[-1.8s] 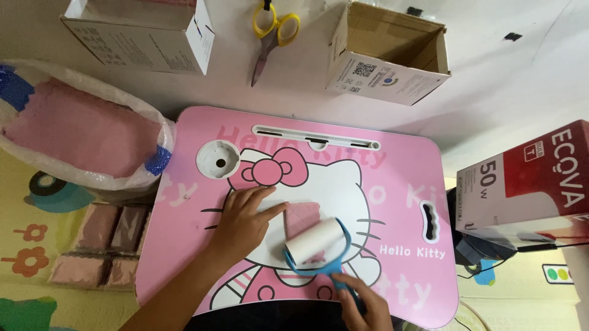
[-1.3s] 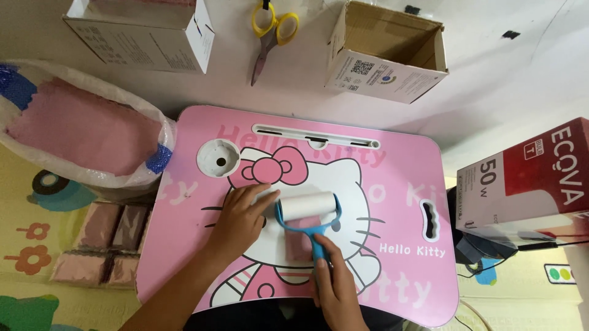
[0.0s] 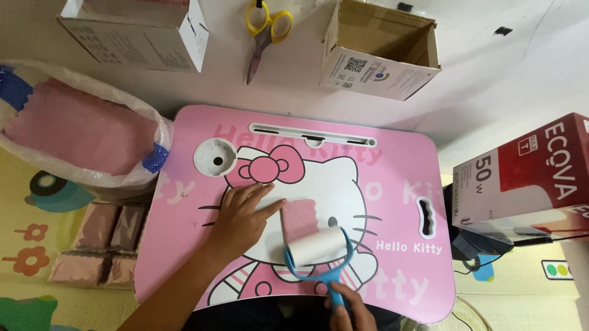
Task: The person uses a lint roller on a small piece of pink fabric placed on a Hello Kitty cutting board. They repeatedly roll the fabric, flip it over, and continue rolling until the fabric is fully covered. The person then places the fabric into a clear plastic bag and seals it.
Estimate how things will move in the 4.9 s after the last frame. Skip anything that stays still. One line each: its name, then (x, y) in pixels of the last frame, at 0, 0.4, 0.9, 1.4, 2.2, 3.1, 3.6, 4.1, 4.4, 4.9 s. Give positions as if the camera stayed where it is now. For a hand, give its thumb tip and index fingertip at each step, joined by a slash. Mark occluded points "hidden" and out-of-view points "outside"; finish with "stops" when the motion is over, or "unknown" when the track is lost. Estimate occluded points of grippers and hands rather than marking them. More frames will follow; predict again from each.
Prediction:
blue-handled lint roller: (318, 251) (306, 226) (306, 214) (294, 210) (366, 191) (392, 6) (403, 41) stops
left hand: (259, 212)/(283, 202) (258, 213)/(283, 201) (261, 215)/(284, 204) (263, 214)/(279, 204) (263, 217)/(289, 207) (260, 216)/(289, 202) (258, 216)/(289, 202) (231, 170)/(243, 157) (146, 35)/outside (162, 11)/outside
right hand: (338, 301)/(330, 285) (346, 255)/(331, 245) (351, 223)/(336, 222) (338, 221)/(322, 218) (417, 227)/(399, 214) (492, 11)/(467, 29) (326, 120)/(307, 121) (300, 205)/(298, 195) (312, 197)/(309, 179) (309, 198)/(307, 176)

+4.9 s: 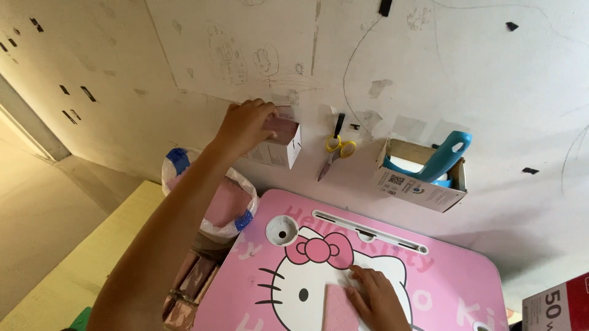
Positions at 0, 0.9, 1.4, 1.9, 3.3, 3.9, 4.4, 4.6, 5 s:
small folded pink cloth: (341, 310) (341, 310) (341, 310) (341, 310) (341, 319) (395, 285) (380, 284) (375, 285) (370, 287)
clear plastic bag: hidden (273, 93) (324, 172) (339, 287) (324, 298) (338, 307) (346, 316) (345, 318) (340, 317)
left hand: (273, 137)/(276, 118) (245, 82)/(247, 82) (298, 205)/(290, 199) outside/(356, 314) (310, 278)/(312, 285) (323, 285)/(325, 285) (340, 303)/(342, 301) (343, 303)/(345, 303) (343, 295)/(346, 296)
right hand: (348, 289)/(349, 267) (348, 288)/(348, 268) (353, 298)/(343, 274) (364, 280)/(363, 271) (355, 308)/(360, 303) (413, 280)/(422, 271) (394, 282)/(399, 274) (388, 282)/(391, 274) (380, 282)/(383, 270)

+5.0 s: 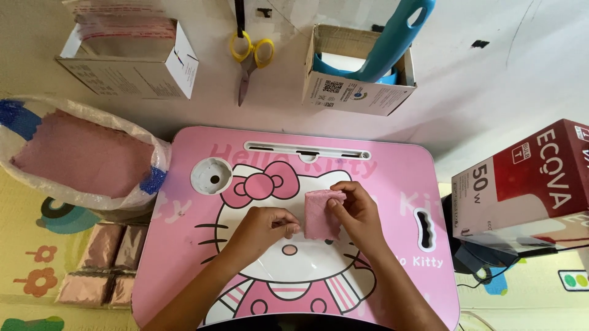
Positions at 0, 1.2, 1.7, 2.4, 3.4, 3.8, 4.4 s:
small folded pink cloth: (322, 214) (320, 213) (317, 218) (318, 221) (303, 186) (302, 188) (299, 205)
clear plastic bag: (296, 248) (287, 243) (286, 244) (288, 238) (300, 203) (300, 204) (298, 214)
left hand: (295, 227)/(300, 226) (293, 216)/(296, 215) (291, 213)/(295, 213) (291, 211)/(296, 211) (280, 194)/(280, 184) (278, 202)/(269, 160) (277, 210)/(282, 184)
right hand: (331, 203)/(333, 190) (328, 200)/(331, 191) (319, 208)/(324, 196) (316, 211)/(322, 198) (321, 204)/(338, 169) (317, 207)/(329, 175) (317, 213)/(322, 195)

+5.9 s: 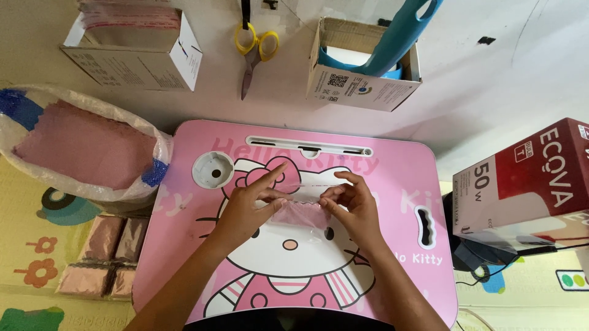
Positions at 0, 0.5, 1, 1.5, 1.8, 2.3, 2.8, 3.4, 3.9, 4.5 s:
small folded pink cloth: (301, 214) (298, 214) (304, 217) (305, 216) (307, 207) (305, 206) (304, 207) (304, 210) (303, 207) (299, 198)
clear plastic bag: (301, 214) (301, 207) (304, 205) (305, 204) (307, 202) (305, 203) (304, 205) (304, 210) (303, 207) (299, 199)
left hand: (281, 206)/(286, 163) (286, 193)/(267, 149) (292, 206)/(289, 173) (293, 202)/(288, 175) (285, 193)/(283, 175) (279, 191)/(286, 185) (278, 193)/(283, 186) (274, 198)/(279, 197) (276, 206)/(278, 185) (283, 201)/(279, 170)
right hand: (322, 203)/(334, 176) (322, 201)/(330, 174) (322, 196)/(333, 179) (328, 191)/(329, 170) (330, 190)/(320, 185) (335, 189)/(324, 183) (334, 192)/(324, 184) (337, 194)/(328, 192) (330, 201)/(327, 182) (319, 207)/(320, 180)

